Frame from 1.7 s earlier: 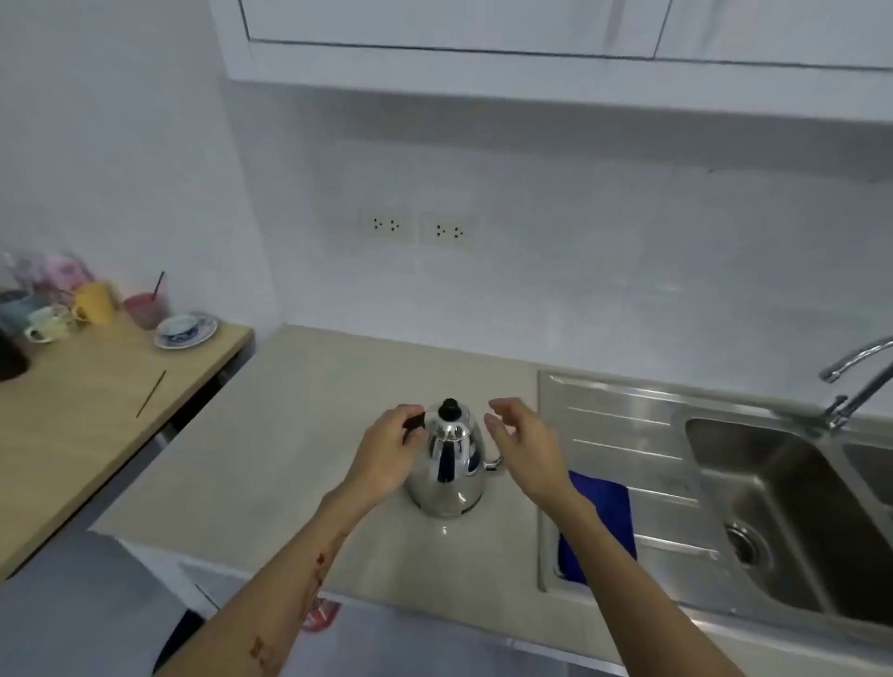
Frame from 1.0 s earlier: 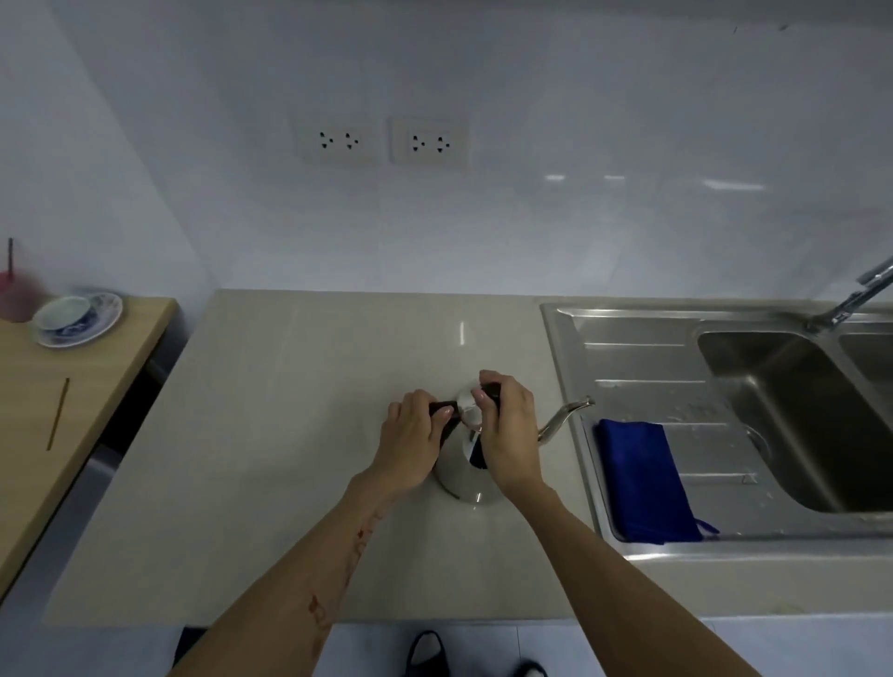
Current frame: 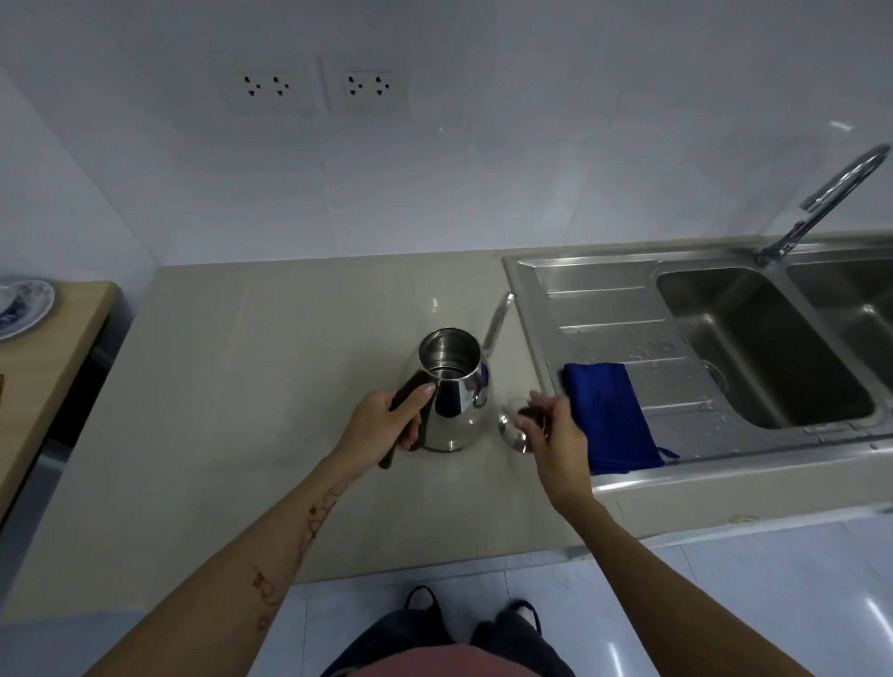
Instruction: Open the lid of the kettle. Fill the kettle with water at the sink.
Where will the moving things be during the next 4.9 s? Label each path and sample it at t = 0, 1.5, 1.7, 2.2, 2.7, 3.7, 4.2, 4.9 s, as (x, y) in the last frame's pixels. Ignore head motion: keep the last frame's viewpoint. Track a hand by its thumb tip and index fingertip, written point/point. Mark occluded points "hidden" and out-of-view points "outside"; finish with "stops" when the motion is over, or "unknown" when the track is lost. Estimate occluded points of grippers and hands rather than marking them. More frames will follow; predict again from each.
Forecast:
steel gooseneck kettle: (451, 399) (784, 278) (789, 270) (779, 265) (780, 263) (791, 257) (793, 254) (792, 249)
chrome faucet handle: (766, 254) (766, 254) (773, 251) (778, 243) (817, 233) stops
left hand: (431, 386)/(418, 422) (783, 234)/(768, 274) (787, 222)/(783, 261) (778, 224)/(770, 263) (776, 213)/(775, 249) (777, 220)/(774, 254) (778, 219)/(780, 253) (777, 218)/(784, 248)
right hand: (523, 418)/(532, 400) (826, 255)/(820, 246) (808, 252)/(809, 224) (773, 253)/(764, 217) (798, 256)/(779, 243) (812, 253)/(795, 241) (810, 257)/(795, 244) (798, 240)/(786, 228)

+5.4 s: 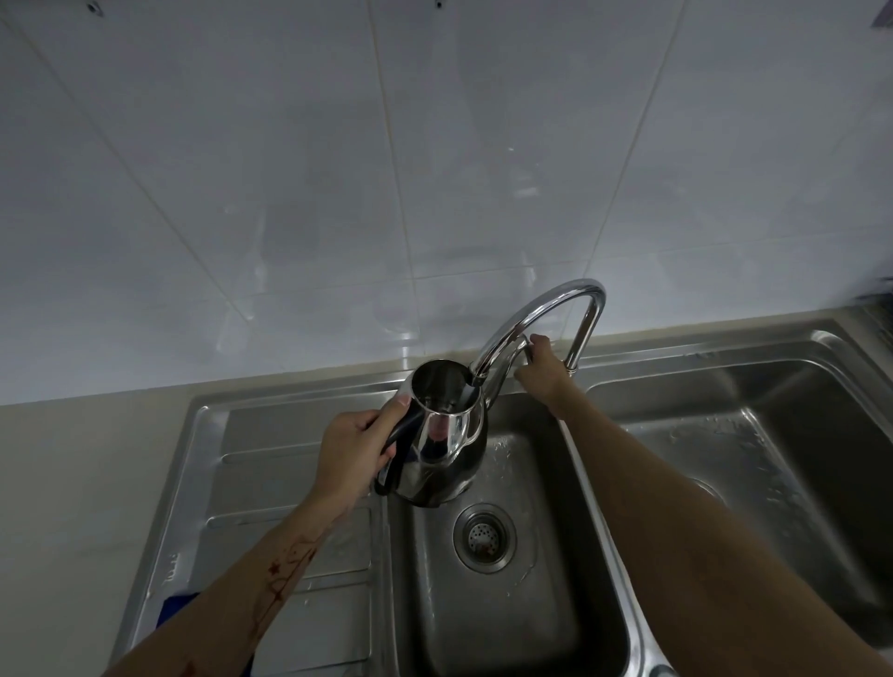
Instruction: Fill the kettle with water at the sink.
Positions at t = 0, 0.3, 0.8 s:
right hand: (525, 374)/(529, 343) (520, 370)/(531, 340) (536, 383)/(545, 354)

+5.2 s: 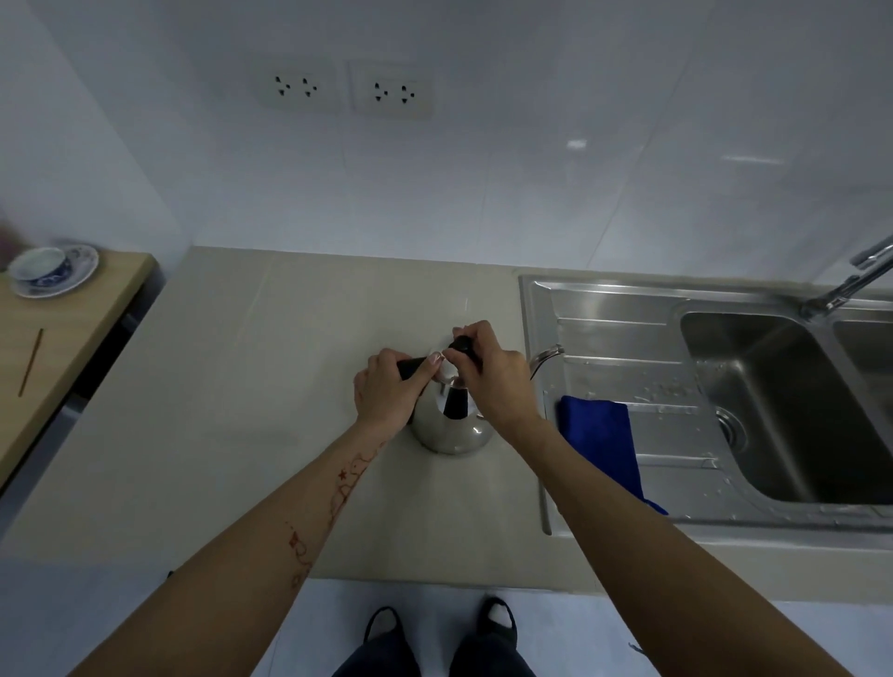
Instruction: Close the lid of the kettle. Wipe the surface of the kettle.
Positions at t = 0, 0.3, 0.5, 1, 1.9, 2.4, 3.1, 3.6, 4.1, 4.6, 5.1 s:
blue cloth: (601, 445) (601, 445) (601, 445) (604, 451) (482, 374) (466, 397) (475, 362) (469, 383) (487, 405) (488, 392) (477, 459)
left hand: (437, 354)/(410, 364) (424, 375)/(405, 358) (504, 449)/(519, 422) (555, 478)/(548, 448) (417, 375)/(425, 356) (417, 378)/(427, 353) (409, 385)/(422, 351) (421, 403)/(426, 359) (439, 399)/(431, 405) (461, 369)/(454, 345) (450, 375)/(432, 367)
right hand: (449, 350)/(465, 337) (492, 378)/(499, 349) (564, 445)/(581, 417) (583, 453)/(587, 419) (500, 362)/(483, 324) (462, 421)/(477, 370) (465, 341)/(423, 339) (472, 382)/(484, 338) (494, 398)/(493, 365) (485, 418)/(489, 372) (471, 488)/(470, 453)

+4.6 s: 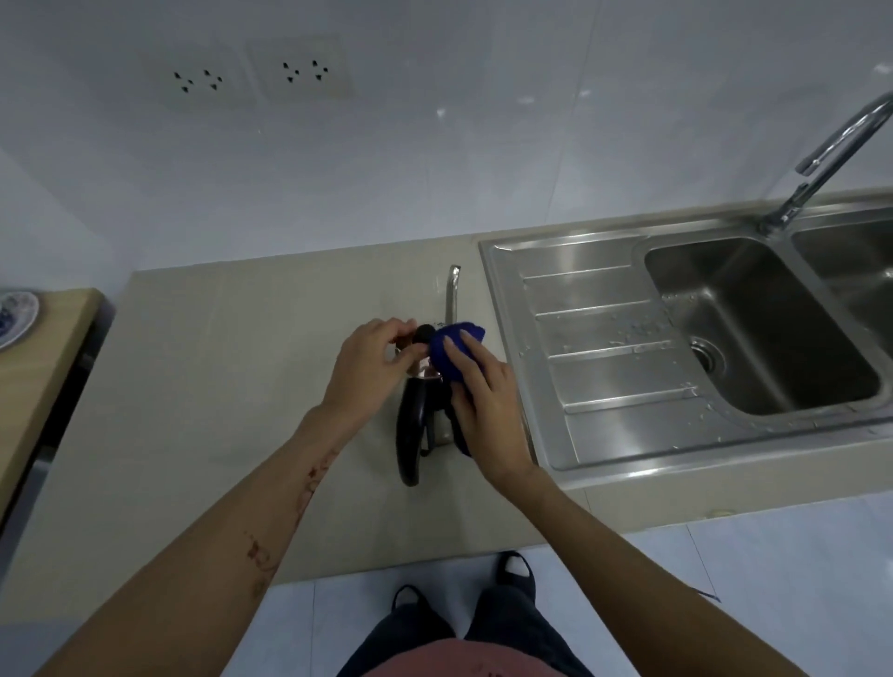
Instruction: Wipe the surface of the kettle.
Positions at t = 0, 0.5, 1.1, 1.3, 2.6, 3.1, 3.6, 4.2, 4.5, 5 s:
steel gooseneck kettle: (430, 395) (424, 391) (421, 391) (422, 390) (424, 391) (420, 389) (420, 398) (412, 404) (405, 406) (404, 405)
steel kettle lid with black knob: (426, 345) (416, 354) (411, 349) (411, 350) (412, 349) (410, 351) (417, 358) (404, 361) (396, 365) (395, 364)
blue cloth: (455, 364) (459, 432) (490, 463) (491, 432) (461, 441) (461, 383) (452, 359) (442, 363) (457, 403) (447, 379)
left hand: (424, 347)/(415, 323) (415, 354)/(397, 350) (412, 352)/(394, 349) (411, 351)/(396, 348) (409, 350)/(395, 343) (416, 349)/(407, 329) (416, 358)/(420, 336) (415, 372)/(413, 333) (403, 381)/(398, 333) (400, 375)/(398, 333)
right hand: (459, 391)/(454, 344) (459, 462)/(452, 427) (472, 483)/(456, 449) (495, 400)/(481, 368) (463, 429)/(463, 398) (458, 410)/(461, 367) (459, 383)/(452, 338) (452, 399)/(445, 352) (468, 393)/(452, 362) (463, 391)/(451, 357)

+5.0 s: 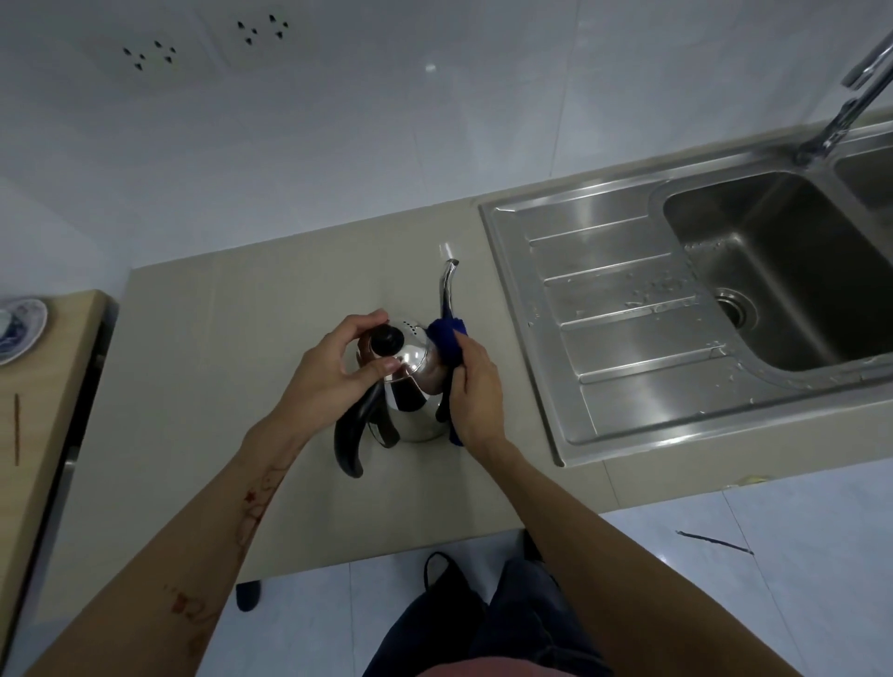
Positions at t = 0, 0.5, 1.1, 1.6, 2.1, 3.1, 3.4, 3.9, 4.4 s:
steel gooseneck kettle: (406, 389) (409, 391) (405, 395) (408, 408) stops
blue cloth: (449, 359) (461, 385) (428, 365) (433, 354) (473, 345) (458, 387) (457, 405) (470, 381) (450, 373)
left hand: (395, 361)/(389, 316) (397, 361)/(390, 316) (399, 350)/(387, 314) (398, 377)/(388, 327) (398, 375)/(387, 327) (398, 371)/(392, 330) (398, 368)/(392, 327) (413, 366)/(389, 322) (394, 374)/(382, 327)
right hand: (467, 371)/(451, 335) (470, 367)/(452, 356) (437, 382)/(427, 340) (449, 381)/(425, 338) (466, 366)/(441, 324) (461, 353)/(485, 311) (462, 356)/(456, 361) (472, 346)/(444, 320) (448, 359)/(417, 331)

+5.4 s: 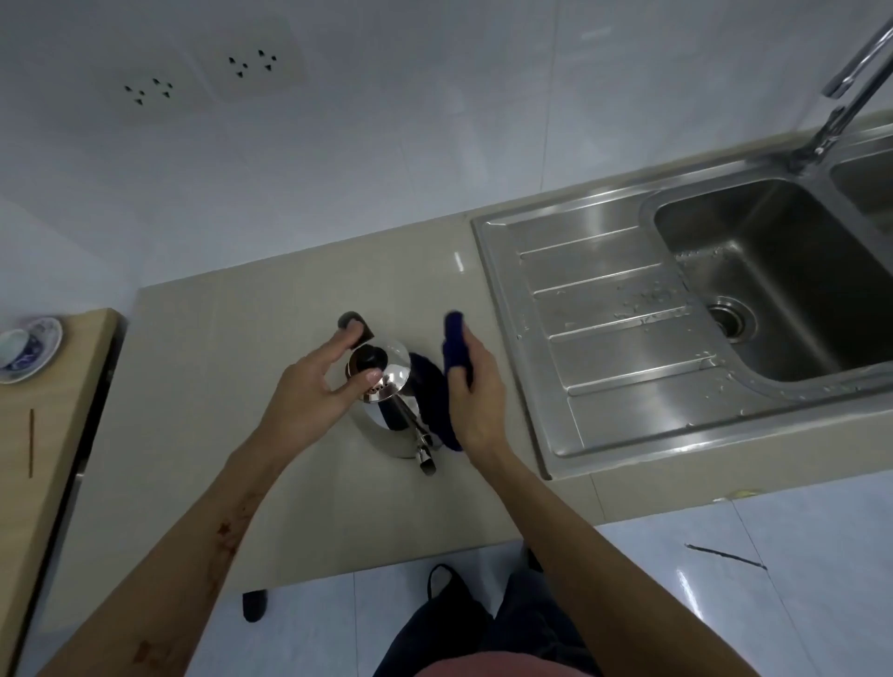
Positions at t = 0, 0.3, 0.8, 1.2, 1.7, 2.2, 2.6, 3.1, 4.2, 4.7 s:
steel gooseneck kettle: (395, 406) (389, 401) (384, 407) (386, 407) (385, 403) (380, 404) (383, 407) (386, 405) (377, 391) (373, 392)
steel kettle lid with black knob: (375, 368) (367, 367) (365, 373) (363, 371) (360, 369) (356, 366) (362, 370) (364, 370) (356, 353) (359, 352)
blue cloth: (452, 380) (436, 393) (407, 359) (401, 350) (449, 409) (411, 362) (401, 337) (414, 343) (412, 367) (401, 367)
left hand: (377, 374)/(365, 325) (372, 376)/(357, 335) (357, 385)/(365, 335) (379, 380)/(353, 341) (365, 389)/(362, 335) (365, 370)/(350, 334) (368, 385)/(362, 331) (369, 388)/(360, 333) (369, 365)/(366, 322) (367, 370)/(355, 319)
right hand: (461, 369)/(459, 329) (448, 412)/(439, 367) (420, 398)/(409, 345) (421, 369)/(398, 320) (451, 379)/(441, 373) (417, 392)/(405, 346) (411, 366)/(392, 331) (420, 332)/(403, 327) (418, 380)/(401, 342) (406, 357)/(393, 321)

